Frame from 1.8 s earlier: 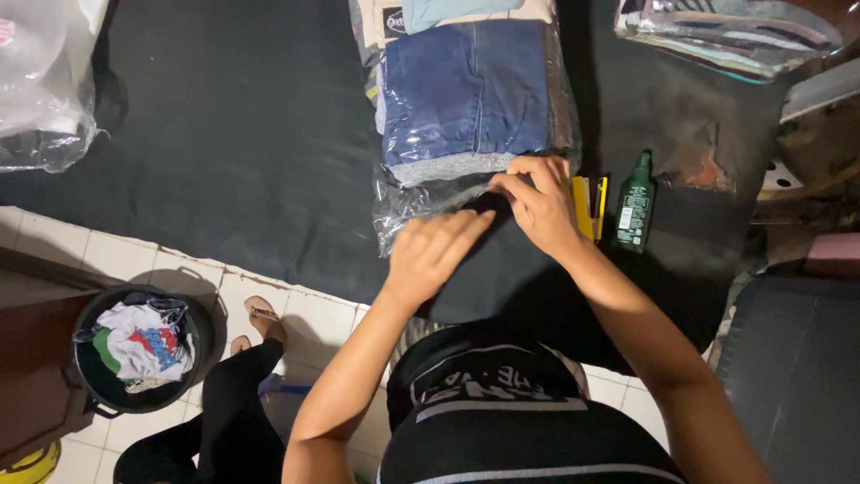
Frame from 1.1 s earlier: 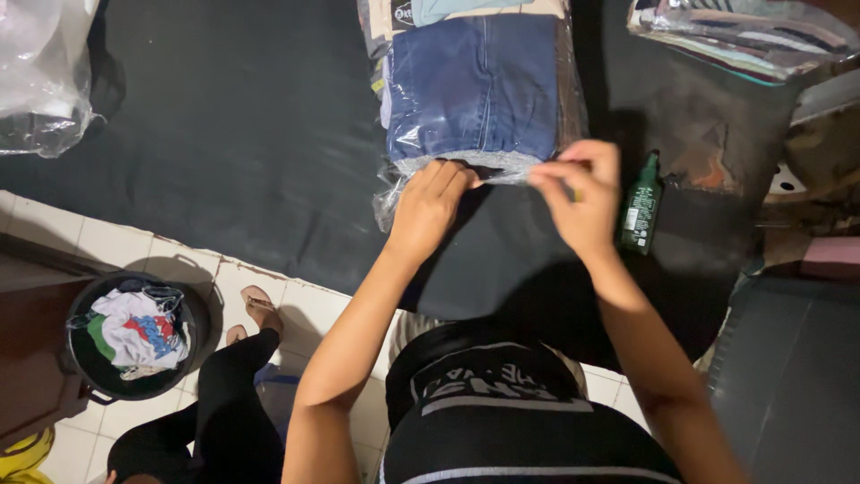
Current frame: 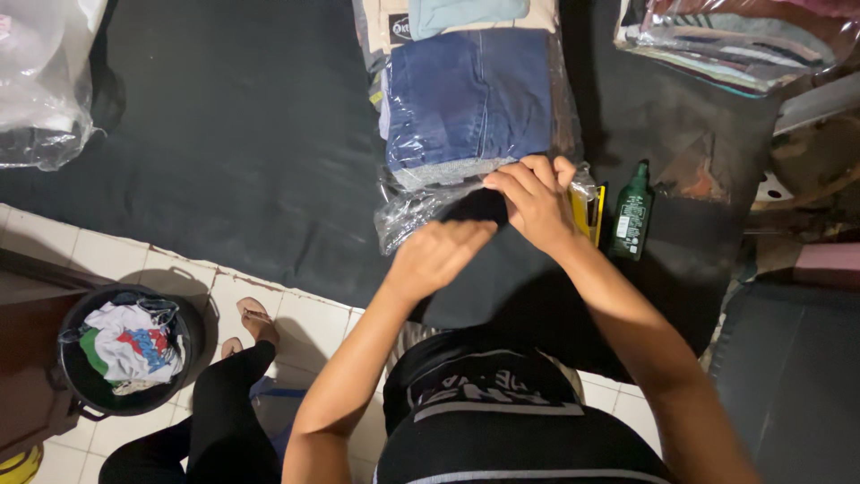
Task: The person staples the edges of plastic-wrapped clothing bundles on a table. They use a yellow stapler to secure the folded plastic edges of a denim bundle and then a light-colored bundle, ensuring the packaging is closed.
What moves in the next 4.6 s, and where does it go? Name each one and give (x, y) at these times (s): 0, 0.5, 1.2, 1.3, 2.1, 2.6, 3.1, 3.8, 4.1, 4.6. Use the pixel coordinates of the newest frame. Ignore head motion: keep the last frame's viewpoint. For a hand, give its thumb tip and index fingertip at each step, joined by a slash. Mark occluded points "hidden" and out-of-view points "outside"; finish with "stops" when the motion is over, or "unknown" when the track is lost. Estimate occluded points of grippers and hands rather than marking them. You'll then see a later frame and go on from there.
yellow stapler: (587, 215) (587, 215) (587, 215) (587, 215) (587, 215) (587, 215) (587, 215) (497, 232) (499, 214) (500, 210)
left hand: (473, 248)/(490, 224) (460, 195)/(469, 182) (470, 186)/(467, 182) (473, 186)/(467, 182) (465, 194)/(484, 172) (460, 195)/(478, 173) (457, 191)/(476, 171) (461, 194)/(478, 172) (464, 199)/(479, 173) (469, 202)/(480, 179)
right hand: (506, 187)/(491, 180) (500, 187)/(492, 183) (505, 199)/(492, 180) (502, 193)/(490, 176) (501, 182)/(496, 179) (491, 184)/(493, 173) (528, 219)/(535, 210) (511, 215)/(488, 197) (521, 187)/(489, 189) (510, 178)/(490, 190)

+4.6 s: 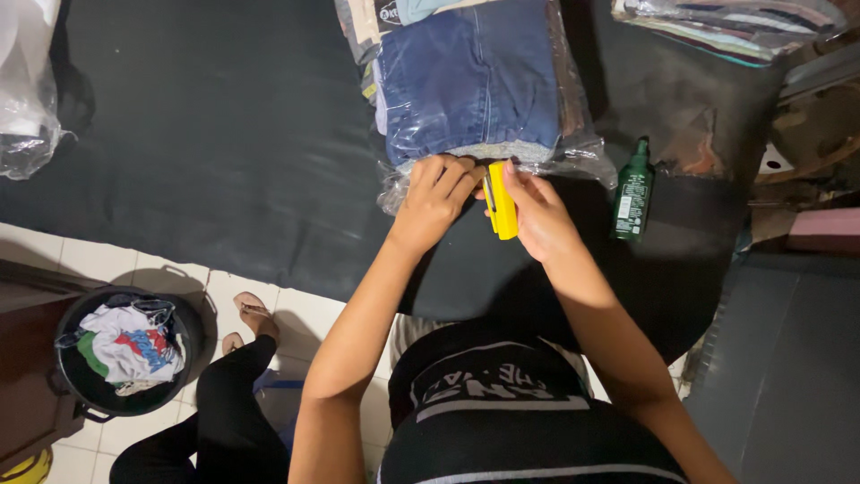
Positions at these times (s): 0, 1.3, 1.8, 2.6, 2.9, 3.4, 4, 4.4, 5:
yellow stapler: (501, 200) (498, 203) (495, 201) (519, 218) (521, 223) (529, 221) stops
left hand: (470, 193)/(480, 168) (469, 187)/(476, 155) (459, 194)/(477, 154) (452, 193)/(470, 156) (460, 218)/(480, 189) (475, 228)/(494, 192) (495, 186)/(505, 158) (488, 189)/(496, 170) (503, 187)/(518, 160)
right hand: (511, 167)/(491, 179) (515, 170)/(486, 176) (499, 165)/(482, 174) (498, 227)/(511, 191) (512, 212)/(515, 196) (540, 201)/(551, 174) (525, 184)/(532, 165) (529, 189)/(531, 183) (542, 171)/(548, 155)

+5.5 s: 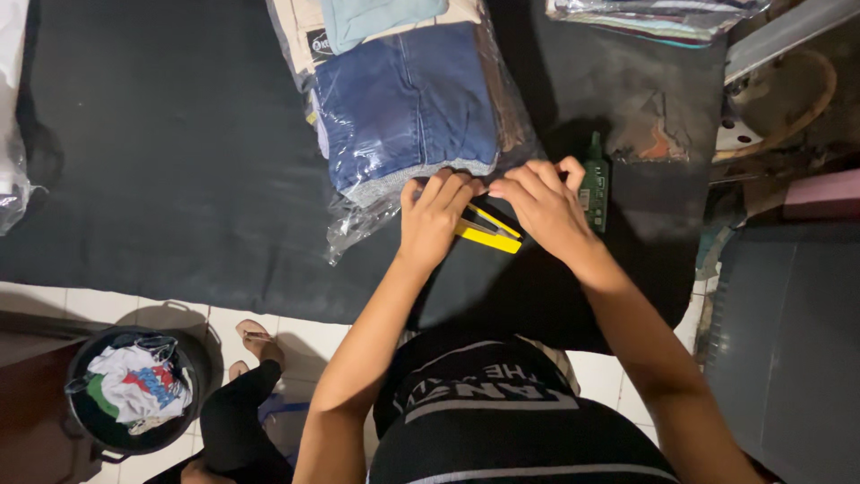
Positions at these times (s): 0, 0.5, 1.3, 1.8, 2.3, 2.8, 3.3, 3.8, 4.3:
left hand: (468, 201)/(476, 181) (466, 209)/(475, 177) (452, 214)/(463, 189) (455, 212)/(461, 179) (456, 206)/(459, 182) (457, 215)/(469, 186) (464, 207)/(473, 177) stops
right hand: (498, 192)/(496, 184) (500, 181)/(498, 182) (488, 211)/(479, 191) (478, 189)/(480, 187) (478, 218)/(473, 199) (498, 192)/(487, 183) (490, 188)/(490, 183) (467, 245)/(486, 200) (515, 206)/(491, 197)

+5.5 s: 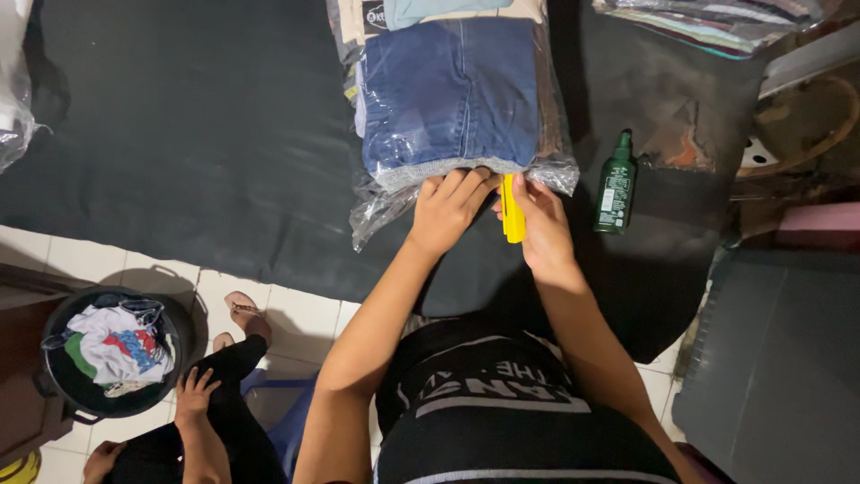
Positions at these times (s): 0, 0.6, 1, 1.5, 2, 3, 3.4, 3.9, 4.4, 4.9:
plastic-wrapped clothing bundle with denim: (450, 83) (445, 83) (445, 83) (446, 81) (443, 81) (445, 81) (450, 79) (444, 71) (438, 52) (419, 59)
yellow stapler: (512, 207) (511, 211) (499, 208) (499, 208) (485, 215) (501, 224) (561, 206) stops
left hand: (483, 193)/(495, 172) (464, 202)/(479, 171) (464, 205)/(478, 174) (457, 213)/(472, 178) (452, 205)/(466, 170) (439, 212)/(456, 180) (454, 219)/(467, 198) (510, 189)/(590, 138) (535, 131)/(594, 84) (537, 131)/(587, 87)
right hand: (518, 178)/(504, 182) (530, 188)/(504, 184) (512, 186)/(497, 183) (515, 184)/(494, 182) (502, 189)/(481, 184) (495, 204)/(486, 195) (527, 206)/(556, 189) (539, 183)/(549, 177) (555, 153)/(569, 136) (527, 148)/(542, 120)

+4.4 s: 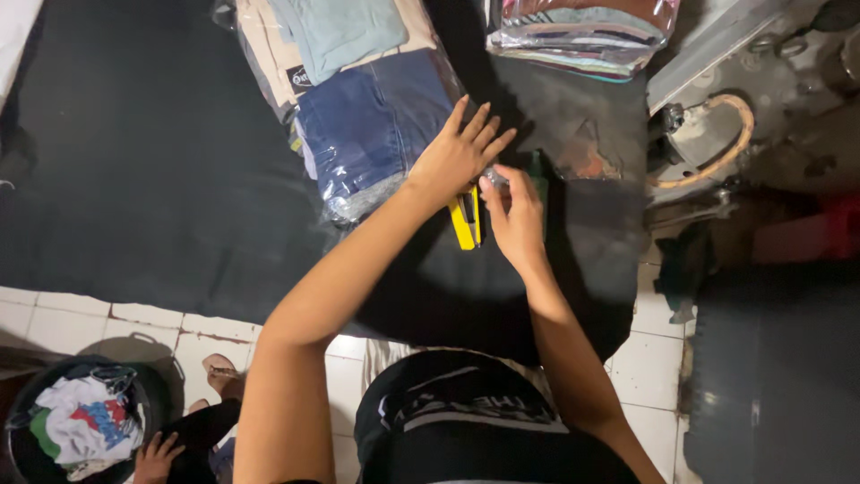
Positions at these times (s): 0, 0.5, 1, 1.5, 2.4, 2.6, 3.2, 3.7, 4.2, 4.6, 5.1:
green spray bottle: (540, 181) (540, 181) (540, 181) (540, 181) (548, 199) (478, 233) stops
left hand: (470, 171)/(512, 126) (469, 169)/(502, 128) (464, 187)/(512, 138) (469, 185)/(500, 156) (473, 187)/(482, 173) (473, 178)/(481, 163) (475, 172)/(483, 158) (473, 180)/(485, 161) (484, 193)/(496, 159) (479, 188)/(484, 173) (468, 197)/(478, 188)
right hand: (485, 186)/(496, 171) (467, 186)/(478, 162) (480, 186)/(468, 180) (474, 191)/(474, 194) (486, 191)/(491, 190) (486, 207)/(505, 182) (493, 194)/(492, 179) (483, 181)/(482, 192) (489, 189)/(483, 190) (494, 194)/(484, 192) (479, 218)/(485, 187)

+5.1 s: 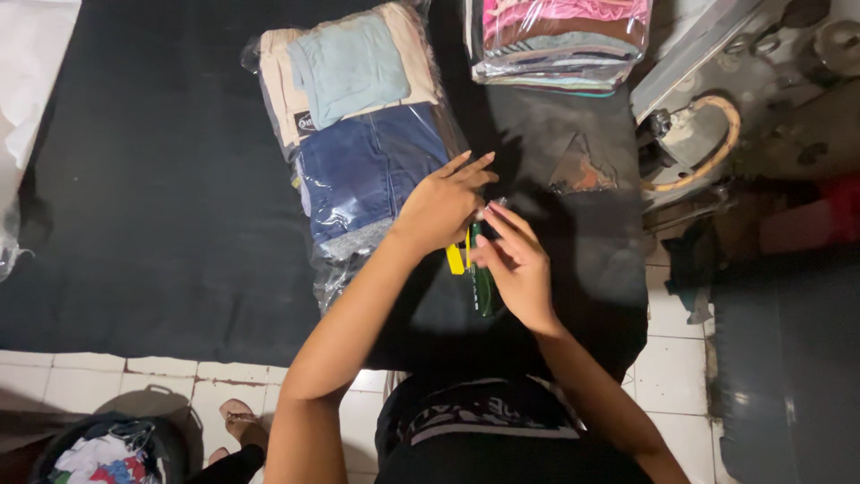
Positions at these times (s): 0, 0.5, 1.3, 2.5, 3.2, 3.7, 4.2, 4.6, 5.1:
plastic-wrapped clothing bundle with denim: (372, 153) (365, 153) (358, 167) (346, 169) (358, 164) (360, 158) stops
left hand: (469, 223)/(478, 213) (461, 217)/(472, 208) (447, 255)/(460, 249) (420, 268)/(416, 254) (424, 251)/(416, 251) (422, 259)/(402, 258) (421, 255)/(429, 246) (423, 247)/(430, 239) (427, 246)/(433, 240)
right hand: (482, 245)/(485, 214) (486, 218)/(485, 212) (462, 263)/(456, 256) (441, 247)/(461, 225) (432, 237)/(432, 195) (443, 264)/(422, 250) (450, 246)/(445, 237) (447, 246)/(443, 238) (440, 240)/(438, 233)

